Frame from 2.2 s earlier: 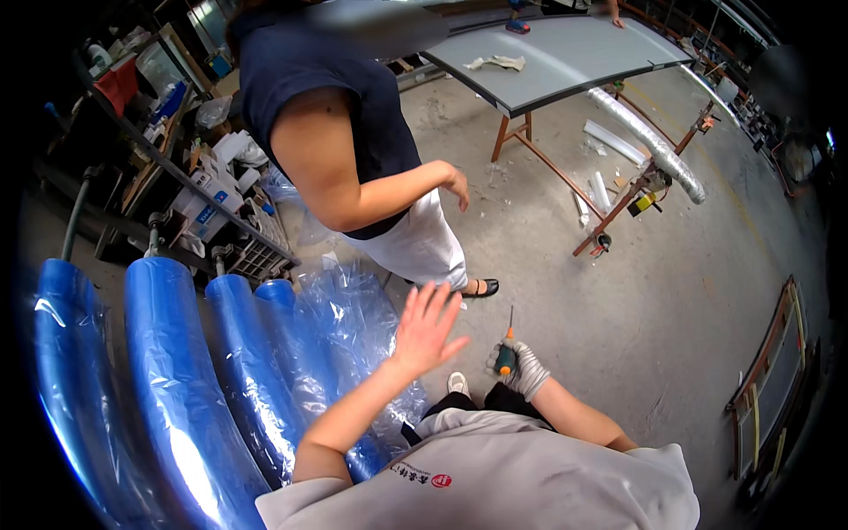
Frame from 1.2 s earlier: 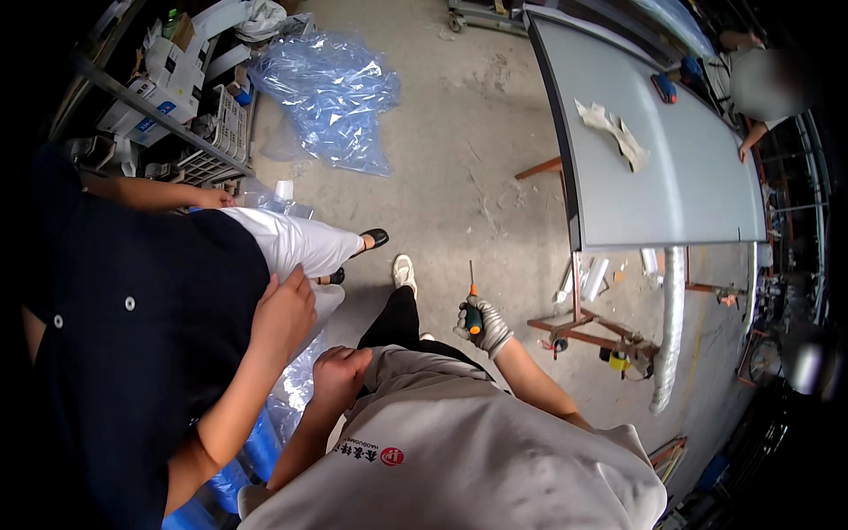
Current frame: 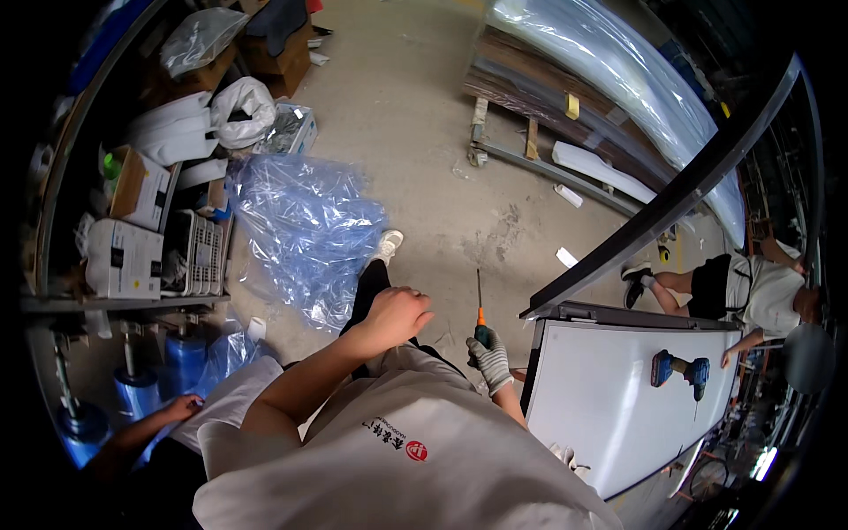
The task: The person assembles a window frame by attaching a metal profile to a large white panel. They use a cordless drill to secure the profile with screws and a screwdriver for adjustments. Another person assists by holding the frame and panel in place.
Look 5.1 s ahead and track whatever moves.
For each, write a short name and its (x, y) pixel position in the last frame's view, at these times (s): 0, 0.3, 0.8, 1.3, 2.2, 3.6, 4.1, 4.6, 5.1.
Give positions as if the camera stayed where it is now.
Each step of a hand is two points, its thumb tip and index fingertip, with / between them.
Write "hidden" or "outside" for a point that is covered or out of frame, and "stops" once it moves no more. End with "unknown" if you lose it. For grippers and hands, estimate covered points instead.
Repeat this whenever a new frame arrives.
green and orange screwdriver: (481, 318) (494, 246) (582, 249) (583, 270) (617, 271) (678, 305) (684, 304) stops
left hand: (430, 318)/(424, 310) (451, 206)/(450, 201) (500, 144)/(495, 140) (579, 156)/(577, 157) (649, 232)/(647, 233) (692, 326)/(687, 326) (688, 312)/(681, 304) stops
right hand: (469, 340)/(477, 331) (480, 258)/(487, 258) (569, 248)/(568, 253) (577, 266)/(569, 271) (618, 260)/(612, 261) (683, 288)/(677, 298) (689, 292)/(685, 298) (688, 290)/(685, 295) (681, 290)/(689, 293)

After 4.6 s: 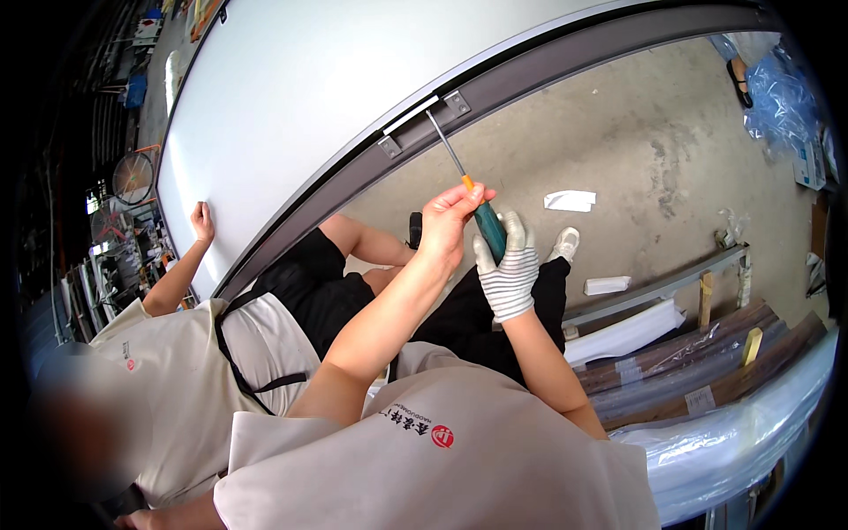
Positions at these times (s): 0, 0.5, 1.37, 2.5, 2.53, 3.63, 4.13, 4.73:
green and orange screwdriver: (470, 187) (475, 194) (476, 184) (459, 200) (457, 206) (468, 183) (446, 205) (454, 201)
left hand: (479, 188)/(485, 190) (471, 191)/(492, 195) (483, 195)/(493, 190) (465, 198)/(485, 198) (462, 202)/(484, 203) (458, 194)/(479, 199) (439, 200)/(468, 200) (443, 207)/(463, 212)
right hand: (484, 237)/(506, 210) (517, 218)/(481, 229) (486, 248)/(515, 213) (484, 243)/(471, 241) (479, 249)/(469, 242) (502, 229)/(490, 204) (481, 229)/(456, 237) (474, 253)/(484, 229)

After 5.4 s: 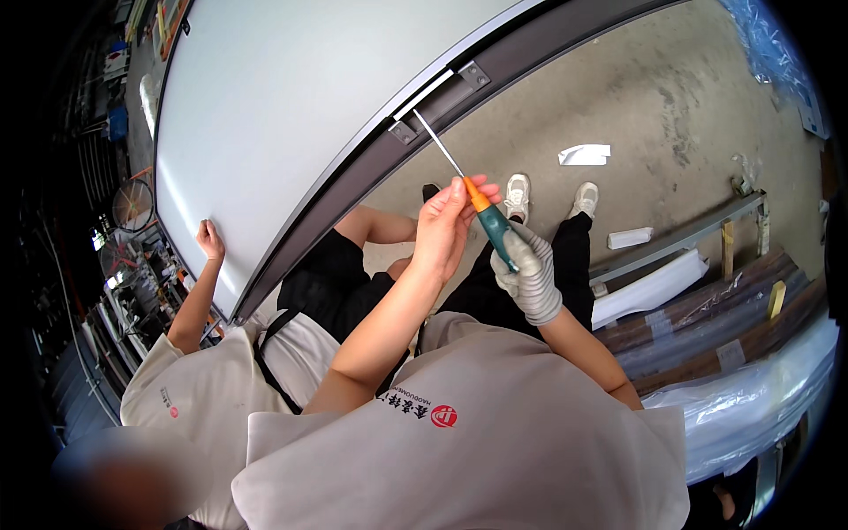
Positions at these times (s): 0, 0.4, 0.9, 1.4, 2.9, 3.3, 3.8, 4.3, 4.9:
green and orange screwdriver: (472, 189) (470, 184) (465, 188) (443, 207) (643, 216) (682, 176) (754, 161) (717, 119) (738, 358)
blue cordless drill: hidden hidden hidden hidden hidden hidden hidden (704, 311) (709, 464)
left hand: (470, 186)/(483, 177) (481, 193)/(486, 182) (469, 194)/(496, 196) (433, 186)/(480, 179) (583, 21)/(511, 4) unknown
right hand: (513, 232)/(488, 230) (512, 220)/(488, 217) (502, 224)/(474, 238) (460, 271)/(441, 267) (659, 254)/(638, 258) (693, 223)/(672, 226) (764, 206)/(747, 205) (756, 134)/(743, 137) (793, 334)/(787, 299)

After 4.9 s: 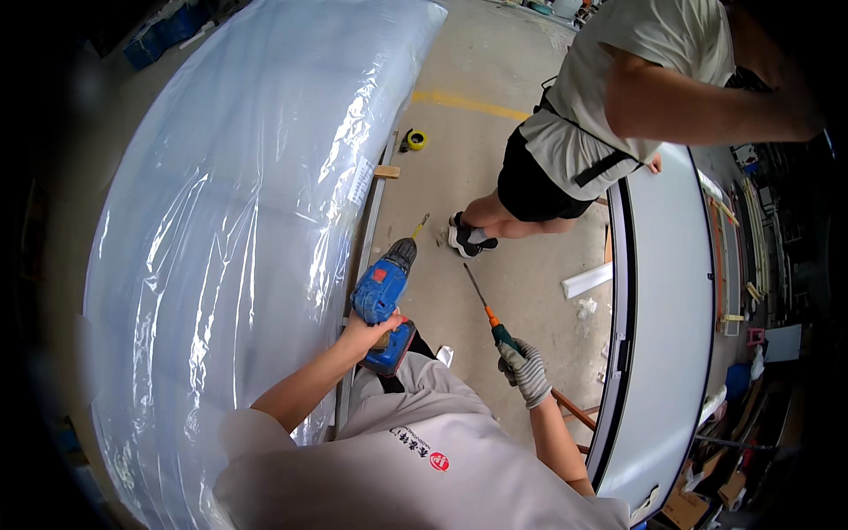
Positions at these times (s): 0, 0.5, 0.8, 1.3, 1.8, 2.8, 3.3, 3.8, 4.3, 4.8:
green and orange screwdriver: (492, 317) (506, 282) (582, 235) (561, 295) (529, 394) (559, 351) (611, 359) (640, 299) (676, 243) (696, 222)
blue cordless drill: (384, 305) (362, 293) (364, 313) (375, 298) (387, 276) (435, 179) (458, 174) (395, 155) (404, 113) (548, 67)
left hand: (401, 319)/(396, 309) (383, 312)/(377, 283) (390, 335)/(385, 300) (397, 322)/(391, 287) (404, 298)/(395, 282) (445, 205)/(437, 181) (462, 204)/(462, 184) (401, 175)/(399, 162) (419, 129)/(414, 123) (554, 83)/(549, 74)
right hand: (503, 345)/(501, 348) (510, 316)/(510, 322) (552, 284)/(564, 266) (549, 327)/(557, 317) (506, 412)/(522, 390) (529, 402)/(538, 384) (576, 420)/(592, 395) (605, 362)/(613, 346) (643, 291)/(641, 293) (678, 245)/(678, 257)

